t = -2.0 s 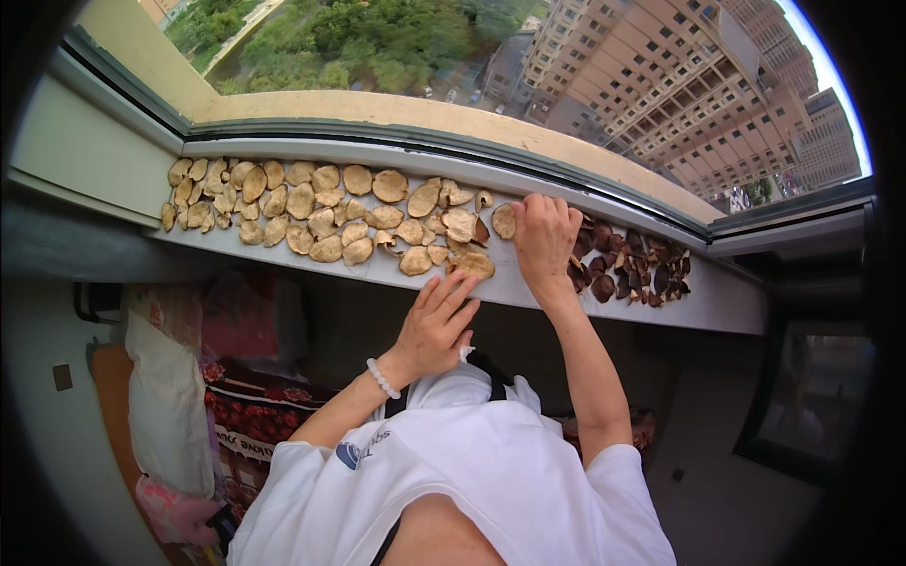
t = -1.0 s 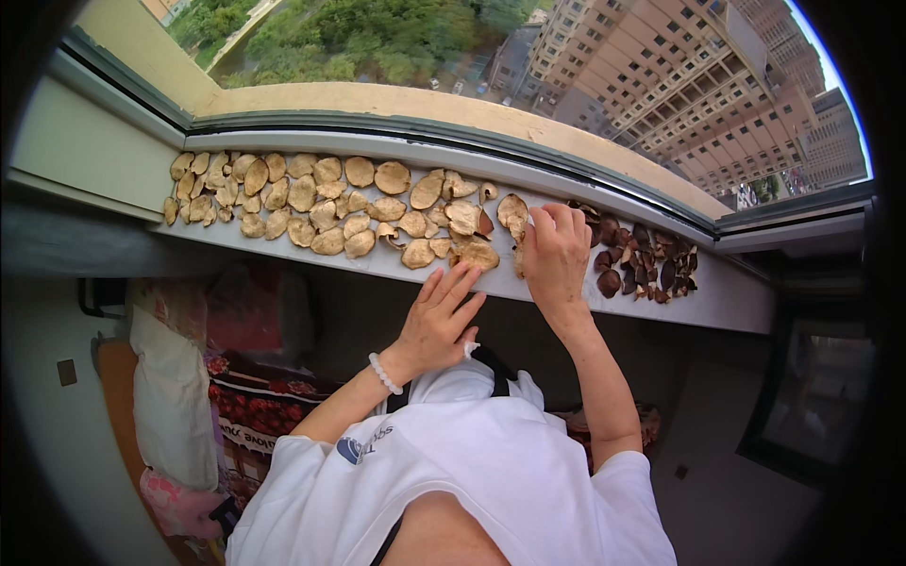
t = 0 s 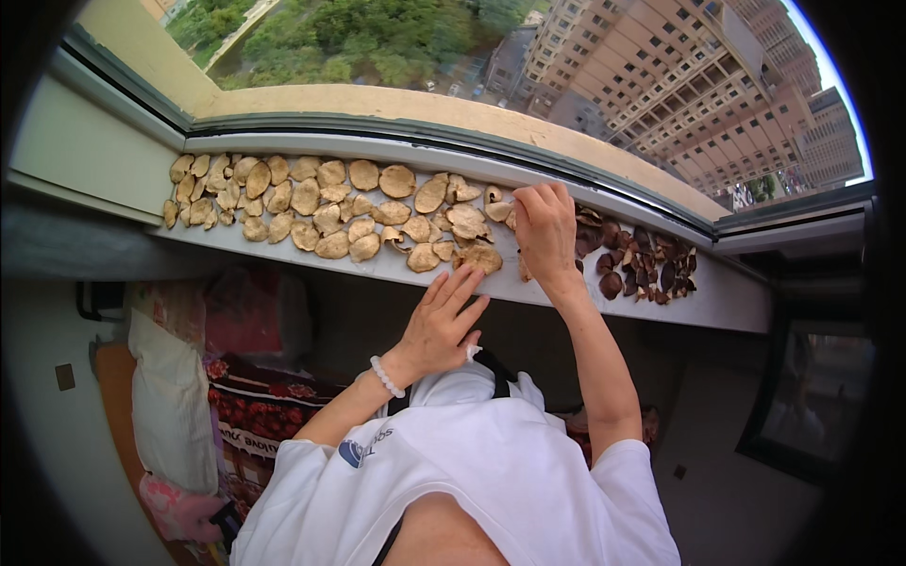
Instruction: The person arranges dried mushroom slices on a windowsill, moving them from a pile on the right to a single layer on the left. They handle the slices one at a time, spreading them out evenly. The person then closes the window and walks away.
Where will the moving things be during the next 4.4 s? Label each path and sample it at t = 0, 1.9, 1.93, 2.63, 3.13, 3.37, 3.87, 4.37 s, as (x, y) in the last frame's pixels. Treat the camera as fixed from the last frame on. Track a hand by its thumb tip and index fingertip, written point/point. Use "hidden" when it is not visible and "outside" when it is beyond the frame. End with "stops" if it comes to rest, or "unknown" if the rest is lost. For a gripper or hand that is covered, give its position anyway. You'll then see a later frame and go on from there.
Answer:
curled dried slice: hidden hidden hidden (564, 271) (543, 255) (532, 246) (523, 247) (514, 245)
left hand: (472, 334)/(485, 299) (498, 323)/(521, 281) (498, 323)/(521, 280) (493, 327)/(514, 288) stops
right hand: (522, 202)/(520, 197) (528, 204)/(532, 205) (526, 205)/(529, 206) (557, 276)/(569, 273) (543, 247)/(544, 247) (533, 263)/(531, 250) (534, 261)/(530, 243) (572, 236)/(583, 223)

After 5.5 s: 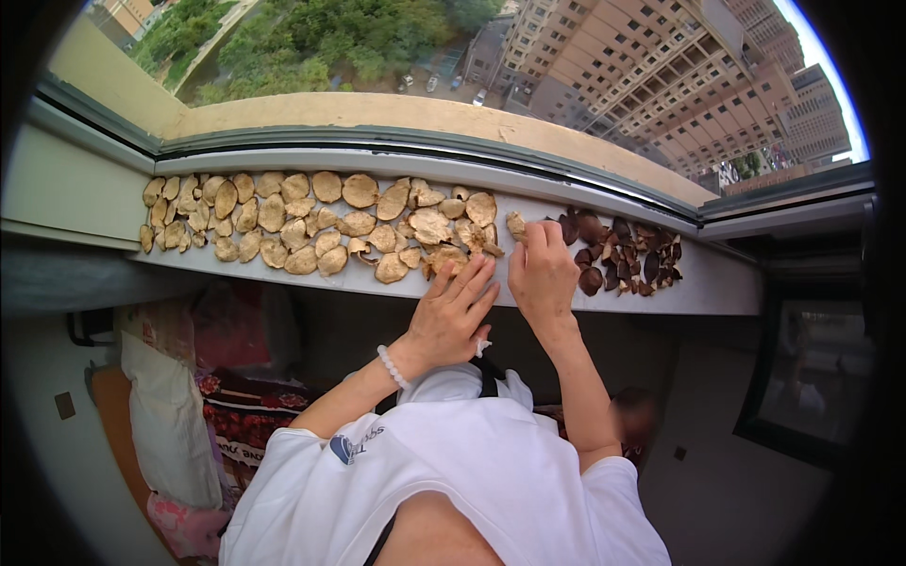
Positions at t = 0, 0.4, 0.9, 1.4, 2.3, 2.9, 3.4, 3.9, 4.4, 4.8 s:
oval dried slice: hidden hidden (561, 231) (563, 229) (521, 257) stops
pointed oval dried slice: hidden hidden hidden hidden (575, 225) (532, 226) stops
smooth oval dried slice: hidden hidden hidden hidden hidden (590, 225) (574, 225) (558, 227) stops
right hand: (526, 242)/(528, 234) (523, 230)/(520, 221) (559, 247)/(574, 239) (558, 242)/(563, 233) (555, 237)/(569, 242) (579, 235)/(590, 233) (583, 226)/(585, 231) (568, 226)/(574, 235) (575, 253)/(581, 241) (592, 251)/(589, 243)

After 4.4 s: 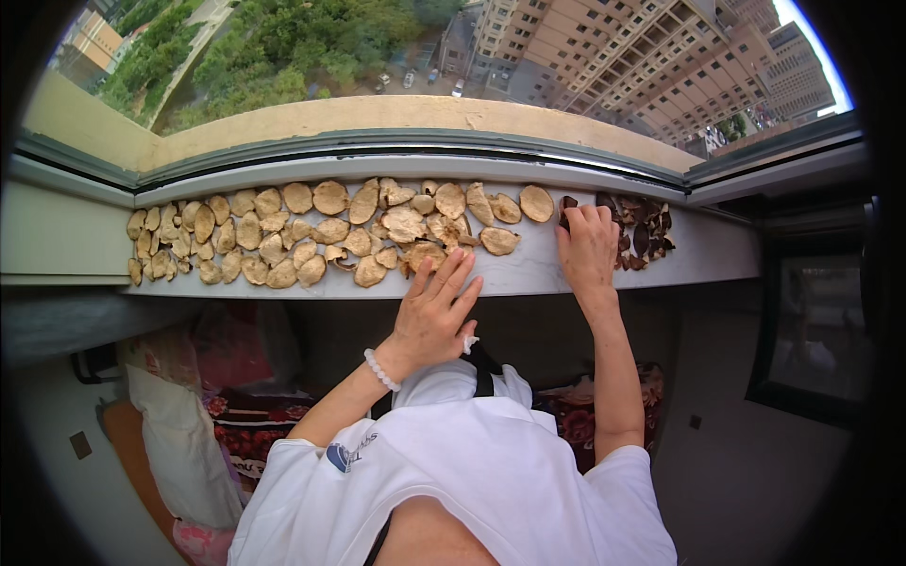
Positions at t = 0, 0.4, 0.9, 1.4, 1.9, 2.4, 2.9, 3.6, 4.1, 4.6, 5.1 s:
ragged oblong dried slice: (569, 209) (565, 218) (491, 265) stops
small dried slice: hidden hidden (570, 236) (571, 239) (578, 234) (529, 242) (525, 249) stops
small dried sliver: hidden hidden hidden hidden hidden (588, 221) (585, 215) (559, 209) stops
right hand: (562, 230)/(566, 216) (578, 226)/(573, 218) (506, 267)/(520, 260) (559, 247)/(579, 243) (586, 234)/(585, 239) (539, 237)/(543, 242) (582, 222)/(586, 212) (591, 221)/(596, 216) (560, 257)/(573, 245) (556, 260)/(565, 245) (552, 261)/(570, 253)

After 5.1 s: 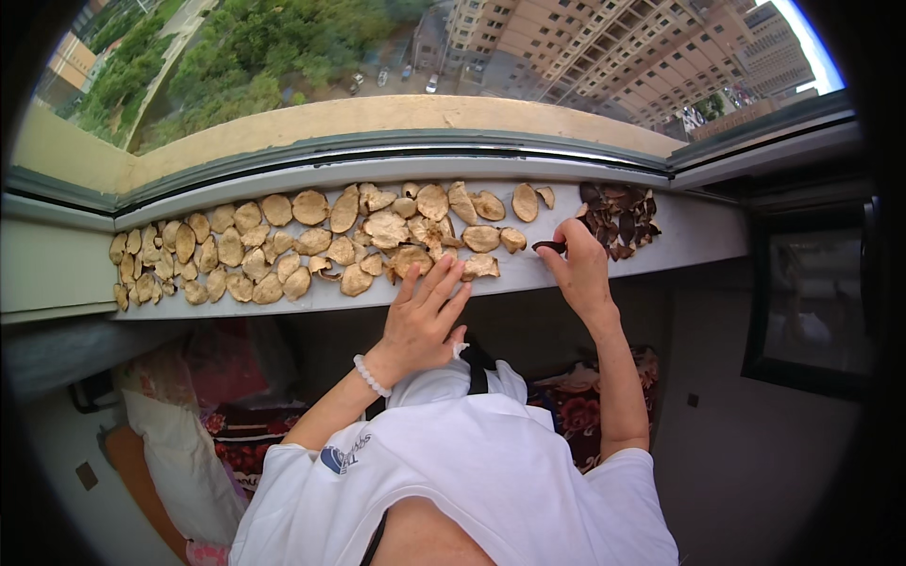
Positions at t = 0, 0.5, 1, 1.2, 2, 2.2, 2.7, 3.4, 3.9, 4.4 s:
small oval dried slice: hidden hidden (580, 223) (564, 221) (553, 227) (561, 235) stops
half-round dried slice: hidden hidden (574, 247) (574, 247) (574, 247) (574, 247) (563, 212) (556, 193) stops
left hand: (456, 327)/(467, 288) (474, 329)/(483, 292) (555, 312)/(559, 270) (552, 312)/(554, 273) (558, 286)/(561, 248) (556, 286)/(562, 253) (536, 305)/(540, 274) (535, 311)/(541, 273) stops
right hand: (542, 250)/(560, 240) (551, 248)/(554, 244) (560, 209)/(566, 208) (547, 206)/(555, 206) (547, 210)/(543, 205) (570, 220)/(571, 213) (570, 216)/(570, 216) (566, 200)/(580, 196) (577, 194)/(586, 194) (572, 194)/(575, 198)

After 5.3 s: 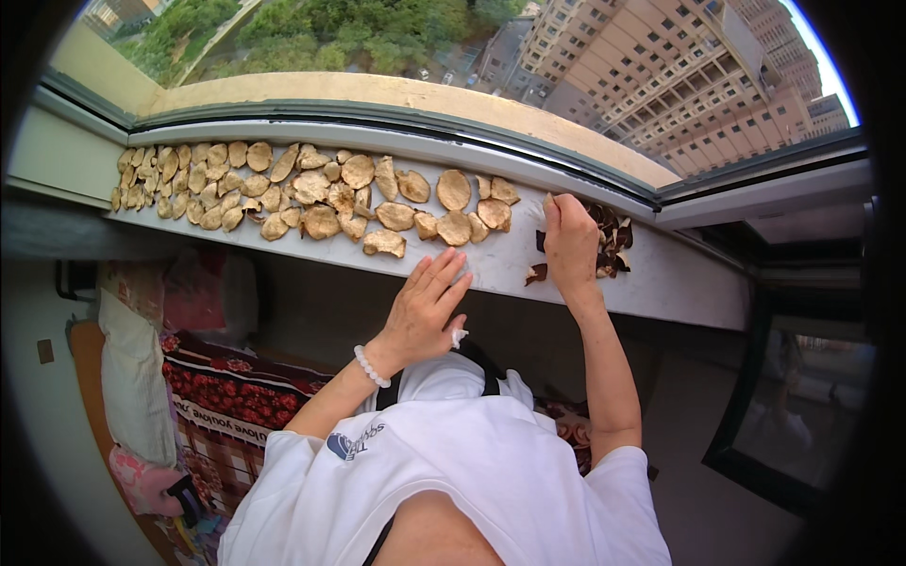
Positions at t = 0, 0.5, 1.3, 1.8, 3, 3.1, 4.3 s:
small narrow dried slice: (548, 207) (527, 205) stops
angular dried slice: (541, 241) (541, 241) (541, 241) (534, 232) (532, 227) (532, 227) (524, 221)
right hand: (546, 205)/(552, 208) (544, 221)/(554, 217) (559, 209)/(563, 203) (541, 231)/(544, 231) (557, 219)/(558, 211) (558, 217)/(560, 210) (532, 216)/(535, 216)

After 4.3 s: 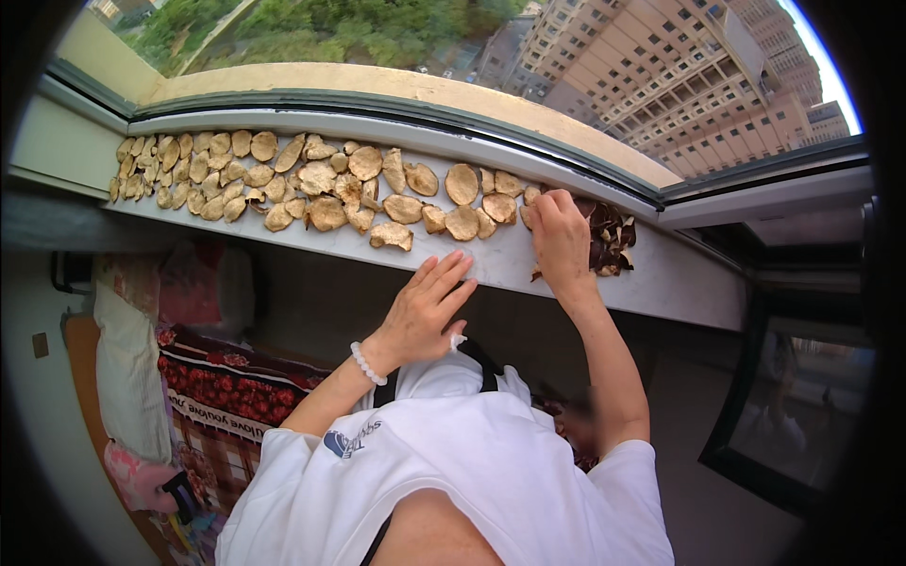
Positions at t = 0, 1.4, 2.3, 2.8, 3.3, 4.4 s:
golden-brown dried slice: hidden (582, 208) (579, 210) (580, 206) (518, 242) (480, 253)
small dark dried piece: hidden hidden (569, 252) (569, 252) hidden (541, 249)
left hand: (457, 325)/(474, 284) (435, 315)/(444, 289) (457, 322)/(471, 292) unknown
right hand: (536, 210)/(539, 211) (544, 261)/(544, 248) (578, 224)/(584, 212) (579, 214)/(583, 211) (530, 246)/(531, 242) (536, 264)/(540, 265)

